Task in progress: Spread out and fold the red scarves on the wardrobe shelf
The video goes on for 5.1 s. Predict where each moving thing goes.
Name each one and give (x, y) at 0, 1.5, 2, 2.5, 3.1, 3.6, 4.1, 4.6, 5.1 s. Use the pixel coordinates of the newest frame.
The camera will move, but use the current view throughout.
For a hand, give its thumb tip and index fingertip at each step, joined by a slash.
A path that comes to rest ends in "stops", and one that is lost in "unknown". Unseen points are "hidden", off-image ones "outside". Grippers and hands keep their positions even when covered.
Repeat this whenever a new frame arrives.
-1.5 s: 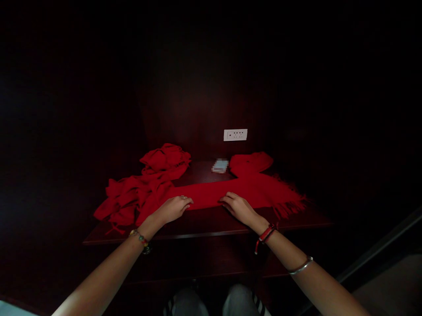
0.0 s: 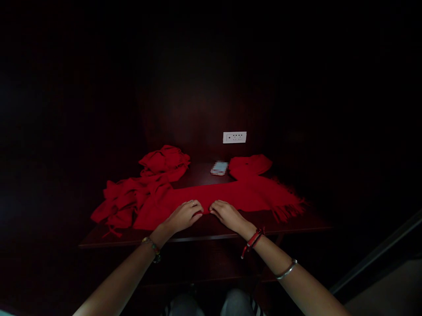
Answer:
long red fringed scarf: (206, 197) (212, 195) (209, 198) (202, 186) (206, 189) (218, 188) stops
left hand: (202, 215)/(203, 214) (181, 203)/(186, 208) (171, 204)/(178, 206) unknown
right hand: (211, 212)/(210, 214) (262, 202)/(255, 200) (286, 191)/(278, 191) (279, 171)/(274, 171) (268, 175)/(265, 173) (235, 190)/(234, 183) (238, 191)/(237, 185) (274, 179)/(270, 178) (270, 176)/(266, 176)

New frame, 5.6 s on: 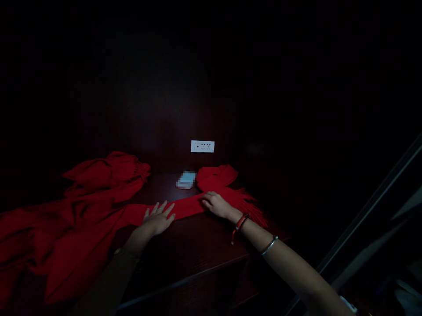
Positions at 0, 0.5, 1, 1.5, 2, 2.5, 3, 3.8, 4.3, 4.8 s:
long red fringed scarf: (185, 208) (182, 209) (183, 209) (185, 208) (185, 207) (182, 209) (183, 208) (161, 216) (158, 219) (160, 216)
left hand: (175, 214)/(173, 204) (177, 217)/(180, 201) (181, 219)/(178, 208) (179, 212)/(177, 202) (178, 212)/(175, 202) (177, 214)/(174, 205) (176, 211)/(176, 202) (90, 243)/(96, 218) (54, 242)/(80, 210) unknown
right hand: (203, 201)/(199, 198) (191, 218)/(188, 206) (193, 219)/(192, 206) (202, 206)/(200, 196) (223, 192)/(224, 185) (194, 215)/(191, 206) unknown

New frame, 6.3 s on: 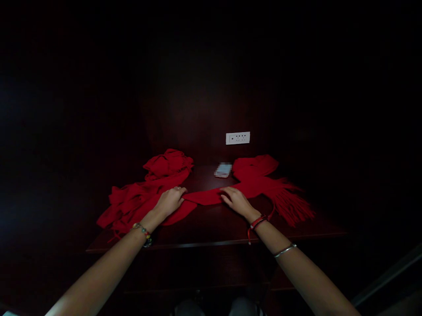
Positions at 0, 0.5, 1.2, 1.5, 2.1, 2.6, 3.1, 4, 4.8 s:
long red fringed scarf: (206, 197) (205, 197) (201, 202) (197, 190) (207, 206) (211, 203) (218, 199) (220, 203) (228, 190)
left hand: (182, 198)/(187, 193) (200, 200)/(198, 196) (162, 218)/(163, 216) (155, 172)/(156, 171) (193, 217)/(201, 206) (196, 211)/(196, 196) (220, 206)/(219, 198) (237, 190)/(235, 191) (248, 168)/(251, 161)
right hand: (222, 197)/(219, 192) (211, 198)/(209, 198) (230, 186)/(226, 184) (232, 187)/(226, 183) (223, 214)/(218, 198) (236, 202)/(230, 194) (260, 194)/(260, 184) (252, 194)/(246, 190) (274, 175)/(268, 168)

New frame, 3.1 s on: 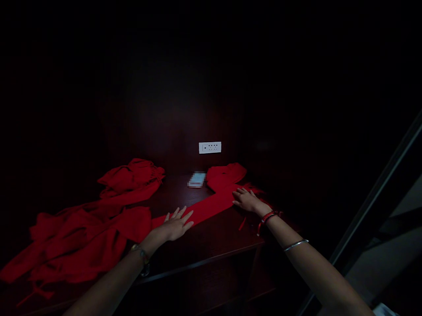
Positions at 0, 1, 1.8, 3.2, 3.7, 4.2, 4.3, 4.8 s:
long red fringed scarf: (191, 214) (194, 218) (201, 203) (204, 213) (200, 209) (197, 206) (197, 207) (193, 174)
left hand: (193, 222)/(193, 212) (211, 202)/(209, 203) (220, 178)/(223, 171) (203, 212)/(209, 210) (206, 203)/(207, 194) (191, 211)/(187, 196) (192, 211)/(190, 202) (146, 176)/(152, 173)
right hand: (233, 203)/(232, 193) (225, 205)/(219, 201) (243, 184)/(238, 178) (227, 207)/(213, 200) (251, 166)/(248, 167) (267, 156)/(259, 152) (272, 153)/(263, 148) (261, 165)/(256, 165)

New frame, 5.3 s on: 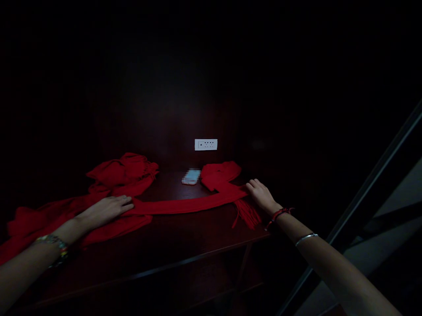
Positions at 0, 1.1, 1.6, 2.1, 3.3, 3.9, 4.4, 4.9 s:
long red fringed scarf: (181, 206) (189, 206) stops
left hand: (119, 207)/(133, 209) (181, 215)/(184, 206) (186, 210)/(189, 210) (184, 211)/(189, 209) (183, 209)/(187, 207) (183, 208)/(186, 208) (177, 208)/(181, 208) (175, 214)/(180, 214)
right hand: (250, 191)/(247, 191) (263, 196)/(258, 195) (244, 199)/(243, 199) (246, 197)/(240, 193) (269, 208)/(261, 201) (244, 201)/(239, 198) (254, 199)/(251, 197) (259, 199)/(255, 197)

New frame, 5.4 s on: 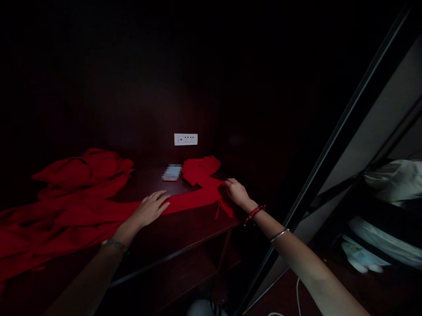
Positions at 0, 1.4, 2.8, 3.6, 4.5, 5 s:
long red fringed scarf: (174, 203) (176, 203) (171, 205) (166, 206) stops
right hand: (225, 188)/(221, 186) (205, 201)/(206, 190) (187, 212)/(186, 199) (192, 209)/(188, 208) (194, 209)/(189, 207) (188, 209)/(183, 200)

